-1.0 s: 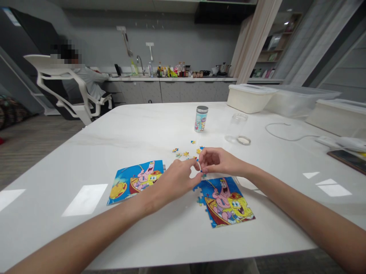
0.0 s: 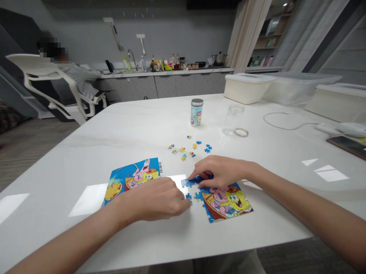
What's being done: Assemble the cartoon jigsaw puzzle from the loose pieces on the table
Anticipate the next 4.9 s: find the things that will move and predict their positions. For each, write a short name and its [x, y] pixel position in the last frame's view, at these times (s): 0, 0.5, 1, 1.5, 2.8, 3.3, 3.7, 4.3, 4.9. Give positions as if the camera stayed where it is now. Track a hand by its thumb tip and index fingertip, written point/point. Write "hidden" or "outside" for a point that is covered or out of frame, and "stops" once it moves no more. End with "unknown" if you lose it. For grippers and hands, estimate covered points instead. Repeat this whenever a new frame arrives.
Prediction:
pale green and yellow jigsaw piece: [174, 151] [174, 151] [174, 151] [174, 151] [174, 151] [173, 155] [174, 158] [175, 162] [172, 160]
left hand: [179, 198]/[173, 206] [175, 188]/[175, 198] [179, 193]/[175, 199] [180, 192]/[177, 185] [169, 160]/[166, 156] [170, 159]/[172, 154] [172, 160]/[172, 158] [175, 160]/[169, 163] [171, 162]/[169, 165]
right hand: [199, 187]/[190, 183] [200, 187]/[190, 182] [201, 187]/[191, 182] [201, 188]/[191, 182] [210, 150]/[209, 148] stops

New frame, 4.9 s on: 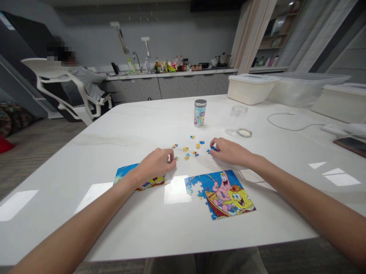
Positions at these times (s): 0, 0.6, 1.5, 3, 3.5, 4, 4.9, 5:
pale green and yellow jigsaw piece: [176, 158] [175, 158] [176, 161] [189, 199] [187, 199] [189, 199] [192, 198] [192, 198]
left hand: [174, 161]/[173, 163] [176, 160]/[173, 157] [177, 161]/[173, 162] [187, 197]/[187, 197] [185, 195]/[185, 193] [190, 201]/[185, 197] [192, 201]/[188, 195] [192, 201]/[188, 195]
right hand: [211, 151]/[211, 147] [211, 151]/[211, 147] [211, 151]/[211, 148] [203, 199]/[207, 194] [204, 190]/[212, 190] [203, 198]/[217, 193] stops

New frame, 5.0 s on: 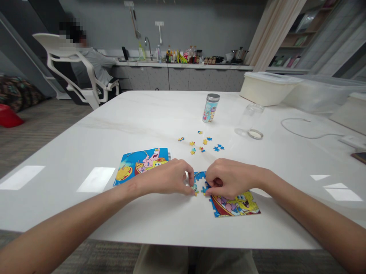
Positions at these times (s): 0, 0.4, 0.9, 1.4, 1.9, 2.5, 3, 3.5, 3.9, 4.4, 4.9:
left hand: [196, 196]/[191, 189] [197, 195]/[192, 189] [196, 192]/[193, 191] [199, 196]/[192, 176] [199, 196]/[193, 175] [199, 197]/[192, 174] [199, 198]/[191, 174] [198, 194]/[191, 174] [199, 192]/[192, 171] stops
right hand: [207, 195]/[220, 192] [207, 194]/[220, 191] [207, 194]/[220, 191] [207, 194]/[220, 191] [207, 195]/[220, 192] [207, 194]/[221, 191] [207, 152]/[222, 163] [212, 171]/[223, 175] [215, 185]/[223, 179] [215, 179]/[224, 175] [220, 188]/[224, 176]

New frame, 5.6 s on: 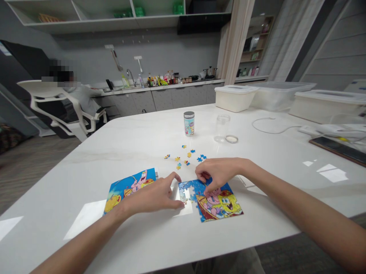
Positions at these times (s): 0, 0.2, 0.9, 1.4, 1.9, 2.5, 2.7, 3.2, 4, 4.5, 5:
left hand: [185, 206]/[180, 184] [184, 205]/[180, 184] [186, 204]/[181, 184] [186, 203]/[181, 184] [187, 201]/[182, 185] [187, 199]/[182, 184] stops
right hand: [207, 196]/[208, 182] [207, 196]/[203, 180] [201, 193]/[203, 182] [199, 158]/[198, 159] [204, 158]/[201, 157] [206, 157]/[200, 159] [203, 160]/[197, 159] [204, 162]/[201, 163] stops

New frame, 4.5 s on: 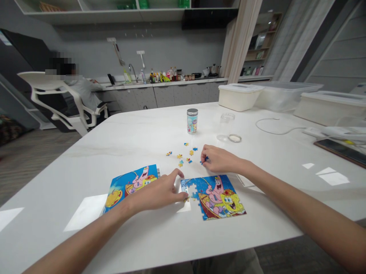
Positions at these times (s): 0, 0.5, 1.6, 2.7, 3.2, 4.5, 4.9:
deep blue jigsaw piece: [203, 162] [202, 162] [186, 169] [188, 174] [187, 173] [185, 172] [186, 167]
left hand: [189, 196]/[184, 182] [189, 196]/[184, 182] [188, 173]/[185, 177] [187, 173]/[185, 176] [189, 174]/[184, 176] [192, 176]/[184, 177] [184, 168]/[182, 171]
right hand: [207, 163]/[204, 164] [205, 163]/[204, 162] [189, 171]/[189, 165] [189, 180]/[190, 172] [188, 180]/[190, 172] [187, 173]/[187, 172] [185, 169]/[186, 168]

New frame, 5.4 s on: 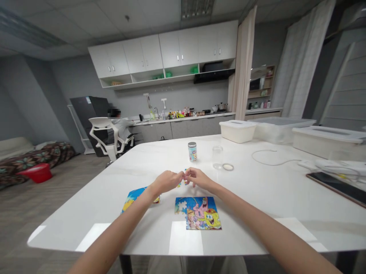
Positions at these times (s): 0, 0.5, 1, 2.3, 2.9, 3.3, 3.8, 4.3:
deep blue jigsaw piece: [185, 174] [186, 174] [190, 175] [190, 176] [189, 178] [188, 182] stops
left hand: [181, 179]/[180, 179] [183, 180]/[183, 175] [188, 181]/[186, 176] [190, 180]/[187, 178] [188, 181]/[189, 177] [189, 183]/[190, 182] [190, 180]/[188, 181] [190, 183]/[185, 186]
right hand: [182, 178]/[186, 177] [185, 173]/[187, 175] [187, 172]/[189, 176] [189, 176]/[191, 176] [189, 178]/[191, 178] [187, 181]/[190, 182] [192, 178]/[191, 176] [190, 184]/[188, 182]

